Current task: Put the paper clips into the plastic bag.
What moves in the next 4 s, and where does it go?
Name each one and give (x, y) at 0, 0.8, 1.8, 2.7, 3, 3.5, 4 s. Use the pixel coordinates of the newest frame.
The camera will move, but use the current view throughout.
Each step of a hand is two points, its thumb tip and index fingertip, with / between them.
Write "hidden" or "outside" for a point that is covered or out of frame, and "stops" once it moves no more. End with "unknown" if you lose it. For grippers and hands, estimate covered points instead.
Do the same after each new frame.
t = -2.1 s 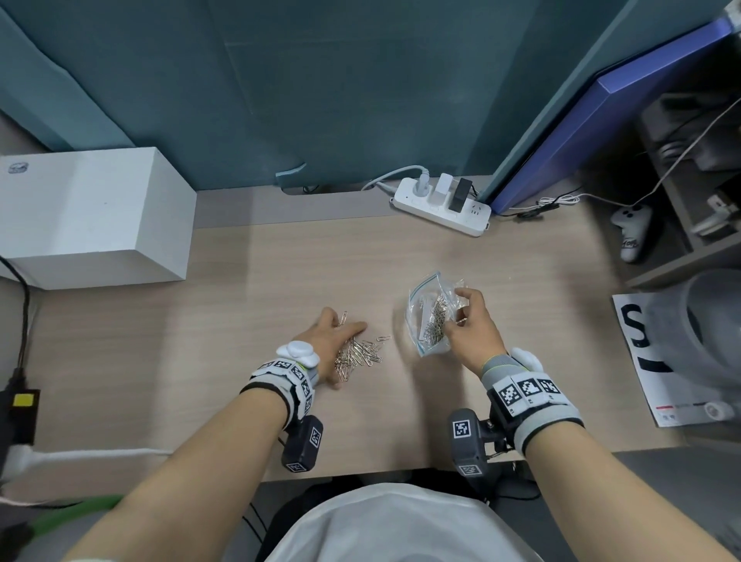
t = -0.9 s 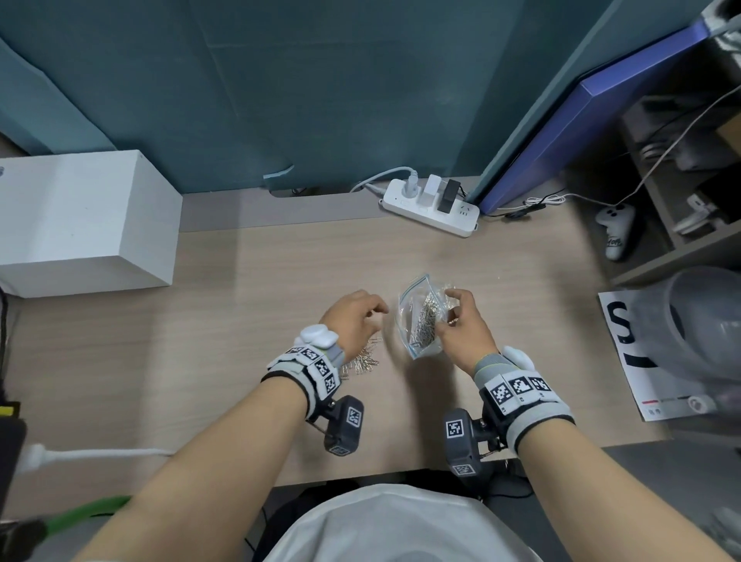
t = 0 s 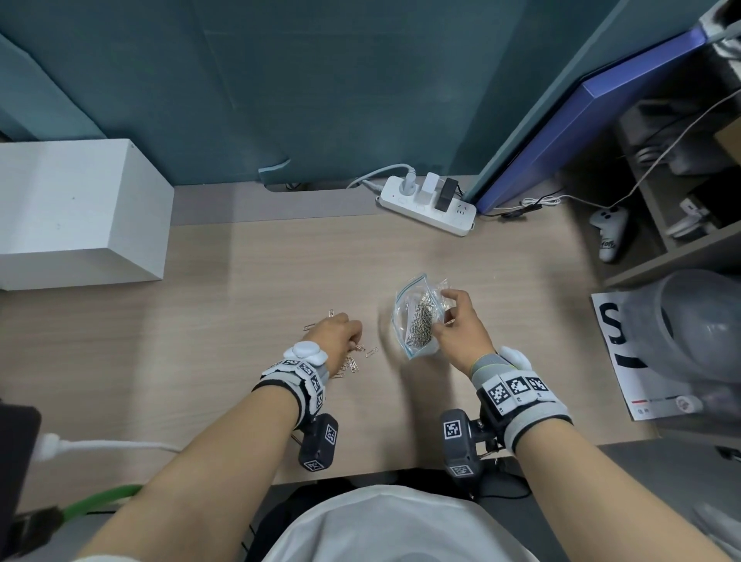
bunch of silver paper clips: (348, 356) (339, 357) (357, 352) (354, 364) (354, 368) stops
left hand: (345, 344)/(353, 345) (319, 329)/(334, 308) (352, 341)/(359, 338) (373, 348)/(379, 341) (358, 360)/(360, 353) (339, 357)/(348, 356) (387, 332)/(391, 328)

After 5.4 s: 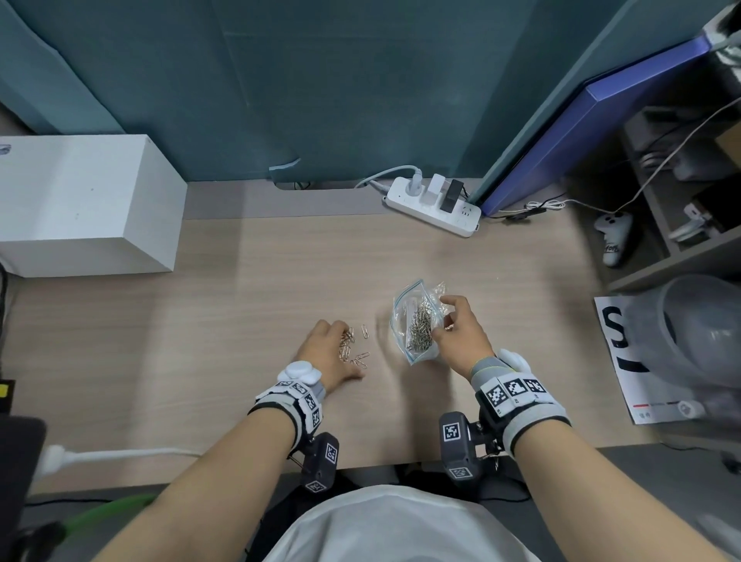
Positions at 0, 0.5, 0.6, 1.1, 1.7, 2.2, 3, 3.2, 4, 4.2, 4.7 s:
clear zip-top plastic bag: (417, 321) (418, 322) (419, 321) (420, 320) (421, 321) (436, 312) (439, 318) (439, 318) (421, 327) (417, 332) (414, 340)
bunch of silver paper clips: (353, 346) (365, 348) (365, 347) (372, 353) (368, 350) (374, 362) (375, 368) (375, 369) (346, 370) stops
left hand: (363, 374)/(348, 336) (355, 351)/(354, 347) (352, 352)/(353, 348) (396, 325)/(397, 316) (363, 359)/(370, 336) (354, 357)/(358, 348) (385, 364)/(399, 355) (367, 368)/(379, 363) (336, 378)/(343, 362) (336, 370)/(342, 365) (343, 361)/(344, 361)
right hand: (437, 328)/(439, 301) (440, 330)/(441, 301) (441, 329)/(441, 300) (438, 327)/(440, 300) (443, 327)/(444, 298) (463, 315)/(468, 287) (463, 330)/(471, 301) (460, 331)/(469, 302) (445, 339)/(453, 311) (441, 344)/(449, 315) (436, 351)/(445, 321)

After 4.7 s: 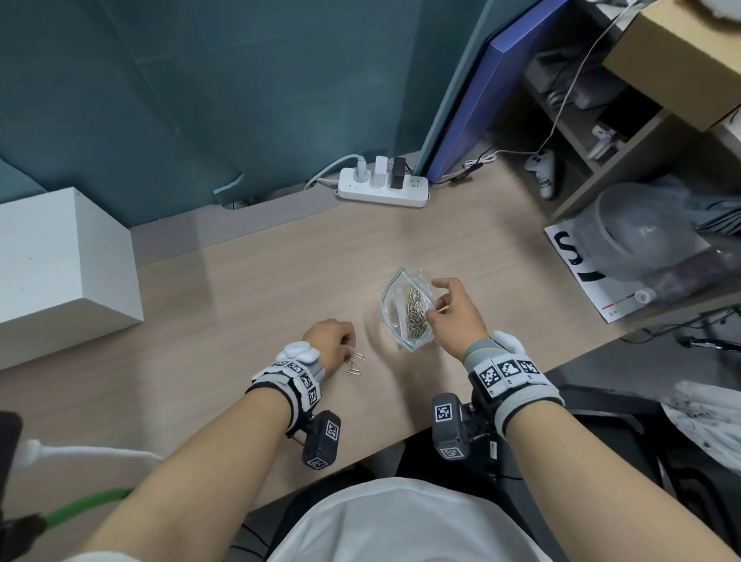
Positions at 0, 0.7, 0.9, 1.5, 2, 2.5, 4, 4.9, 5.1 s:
clear zip-top plastic bag: (409, 309) (407, 311) (407, 311) (406, 307) (406, 300) (398, 303) (385, 311) stops
bunch of silver paper clips: (353, 363) (357, 357) (364, 357) (351, 356) (340, 354) (337, 356) (337, 357) (346, 360) (346, 359)
left hand: (347, 353)/(349, 351) (355, 375)/(362, 339) (364, 366)/(374, 337) (352, 347)/(359, 344) (361, 299)/(369, 295) (335, 344)/(343, 345) (329, 358)/(329, 344) (339, 360)/(339, 358) (337, 356)/(335, 350)
right hand: (432, 312)/(431, 284) (431, 315)/(424, 300) (431, 315)/(425, 300) (431, 305)/(425, 294) (431, 298)/(425, 285) (422, 302)/(417, 288) (408, 308)/(402, 296) stops

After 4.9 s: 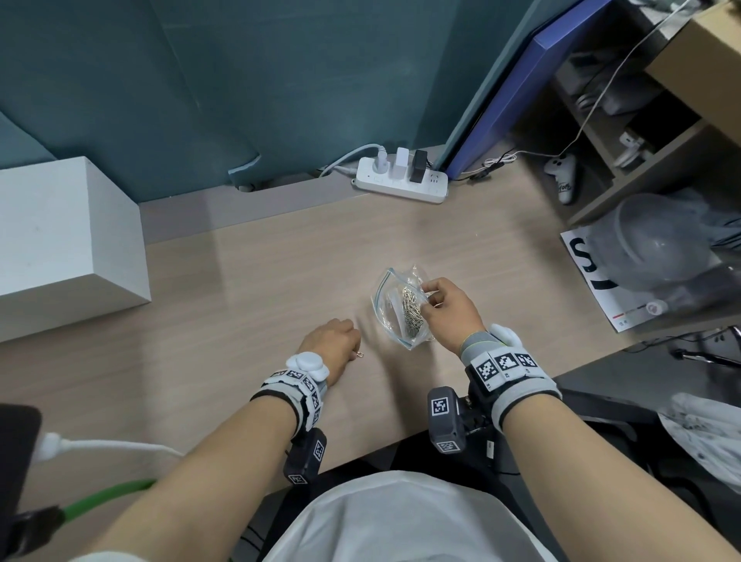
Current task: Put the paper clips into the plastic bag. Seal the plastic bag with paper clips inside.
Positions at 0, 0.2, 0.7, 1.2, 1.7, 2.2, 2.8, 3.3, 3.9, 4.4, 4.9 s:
clear zip-top plastic bag: (401, 307) (399, 308) (396, 308) (403, 312) (407, 300) (414, 244) (406, 222) (398, 210) (398, 264) (426, 291) (437, 289)
bunch of silver paper clips: (359, 353) (359, 353) (406, 310) (404, 317) (405, 306) (414, 278) (408, 260) (405, 255) (424, 304) (438, 324) (454, 318)
left hand: (349, 353)/(349, 351) (347, 348)/(346, 343) (336, 321)/(339, 318) (382, 304)/(390, 293) (383, 274)/(379, 278) (376, 218)/(368, 221) (352, 194)/(345, 200) (339, 185)/(335, 191) (350, 255)/(342, 234) (425, 258)/(418, 257) (431, 255)/(423, 256)
right hand: (425, 306)/(418, 293) (422, 306)/(415, 294) (418, 306)/(411, 294) (416, 315)/(421, 296) (444, 315)/(443, 301) (477, 246)/(463, 252) (471, 206)/(471, 211) (463, 181)/(468, 179) (436, 227)/(438, 203) (428, 267)/(435, 252) (439, 266)/(444, 260)

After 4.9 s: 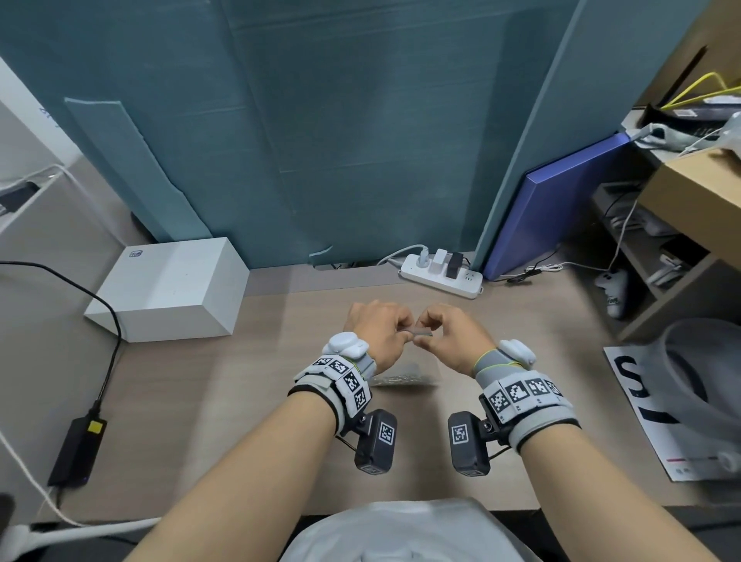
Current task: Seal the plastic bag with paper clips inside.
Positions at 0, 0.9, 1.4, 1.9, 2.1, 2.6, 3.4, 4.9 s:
clear zip-top plastic bag: (411, 359) (419, 360) (417, 360) (417, 361) (417, 361) (413, 365) (408, 361) (381, 330)
bunch of silver paper clips: (404, 380) (416, 380) (420, 379) (421, 380) (422, 382) (418, 384) (413, 383) (383, 356)
left hand: (412, 330)/(406, 330) (411, 331)/(405, 332) (405, 331)/(399, 331) (404, 334)/(397, 333) (395, 333)/(390, 335) (400, 338)/(393, 340) (370, 329)/(367, 335) (351, 359)/(351, 358)
right hand: (412, 339)/(420, 336) (415, 337)/(424, 337) (418, 334)/(424, 340) (414, 337)/(418, 341) (412, 336)/(418, 338) (396, 335)/(404, 334) (407, 330)/(414, 331) (412, 360)/(415, 355)

